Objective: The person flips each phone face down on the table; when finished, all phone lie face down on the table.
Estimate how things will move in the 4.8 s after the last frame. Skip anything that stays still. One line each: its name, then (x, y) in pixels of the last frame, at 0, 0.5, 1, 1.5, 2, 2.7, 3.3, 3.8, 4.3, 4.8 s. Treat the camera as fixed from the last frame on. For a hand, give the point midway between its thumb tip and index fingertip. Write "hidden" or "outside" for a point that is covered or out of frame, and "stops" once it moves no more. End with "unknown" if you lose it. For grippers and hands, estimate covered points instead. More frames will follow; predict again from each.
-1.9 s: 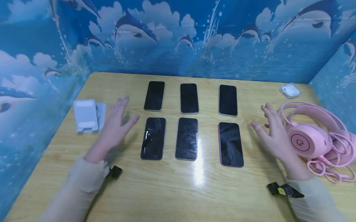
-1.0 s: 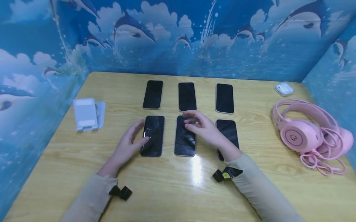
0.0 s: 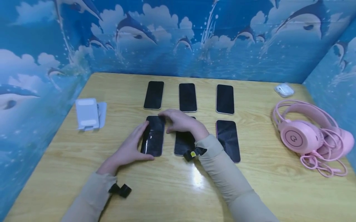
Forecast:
blue phone: (153, 136) (154, 136) (151, 132) (149, 131) (144, 132) (141, 132) (143, 133) stops
left hand: (151, 139) (151, 138) (149, 136) (146, 136) (138, 137) (135, 137) (135, 140) (134, 142) (143, 135) (176, 140)
right hand: (162, 123) (159, 122) (155, 117) (148, 114) (147, 119) (149, 121) (151, 121) (151, 120) (168, 117) (194, 121)

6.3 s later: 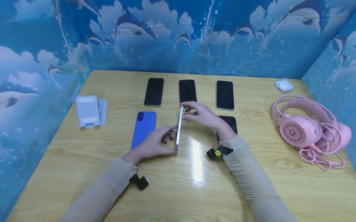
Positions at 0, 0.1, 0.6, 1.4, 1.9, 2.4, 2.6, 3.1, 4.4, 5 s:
pink phone: (229, 128) (229, 128) (229, 128) (229, 128) (229, 128) (229, 128) (229, 128) (229, 128) (229, 128) (236, 134)
left hand: (178, 137) (178, 137) (176, 134) (177, 135) (178, 136) (178, 137) (178, 137) (178, 137) (221, 146) (221, 145)
right hand: (181, 110) (180, 110) (178, 113) (185, 115) (187, 114) (187, 114) (188, 114) (188, 114) (233, 119) (231, 122)

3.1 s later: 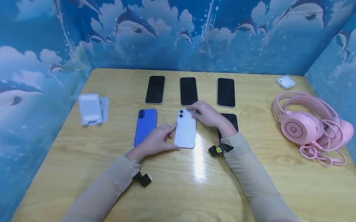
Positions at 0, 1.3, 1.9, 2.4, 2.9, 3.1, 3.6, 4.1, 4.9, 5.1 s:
pink phone: (231, 125) (231, 125) (232, 133) (230, 133) (230, 132) (230, 131) (223, 132) (223, 132) (228, 132) (230, 130)
left hand: (179, 135) (222, 143) (222, 142) (221, 142) (222, 142) (223, 141) (223, 143) (221, 143) (225, 142) (225, 141)
right hand: (189, 111) (234, 116) (232, 119) (232, 119) (233, 116) (232, 115) (222, 121) (225, 118) (228, 110) (228, 107)

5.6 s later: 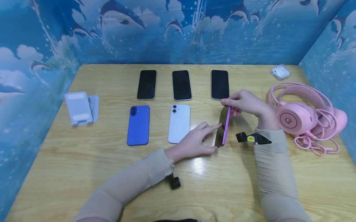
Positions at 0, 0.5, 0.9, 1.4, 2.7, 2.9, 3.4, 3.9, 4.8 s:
left hand: (219, 136) (218, 133) (216, 130) (215, 134) (170, 85) (140, 79) (136, 87) (137, 90) (137, 91)
right hand: (222, 103) (220, 105) (216, 105) (213, 109) (212, 110) (212, 111) (184, 98) (152, 89) (151, 93)

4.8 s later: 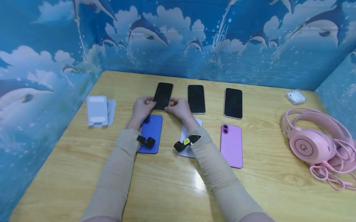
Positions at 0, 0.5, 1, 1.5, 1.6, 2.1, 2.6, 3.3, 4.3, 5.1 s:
pale green phone: (162, 97) (162, 94) (162, 91) (156, 91) (156, 91) (152, 92) (158, 94) stops
left hand: (154, 99) (154, 99) (156, 97) (152, 92) (151, 91) (146, 92) (150, 96) (150, 97) (151, 98) (189, 97)
right hand: (167, 103) (166, 97) (162, 94) (157, 96) (156, 98) (162, 102) (163, 103) (164, 102) (164, 102) (202, 102)

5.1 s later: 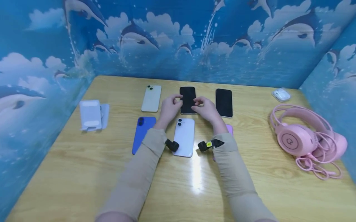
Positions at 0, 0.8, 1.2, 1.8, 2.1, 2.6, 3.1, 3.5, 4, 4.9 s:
left hand: (181, 98) (182, 104) (184, 104) (181, 95) (178, 95) (177, 99) (181, 103) (180, 103) (190, 99) (217, 108)
right hand: (193, 103) (195, 106) (192, 98) (184, 100) (185, 105) (190, 107) (195, 107) (194, 108) (210, 105) (232, 109)

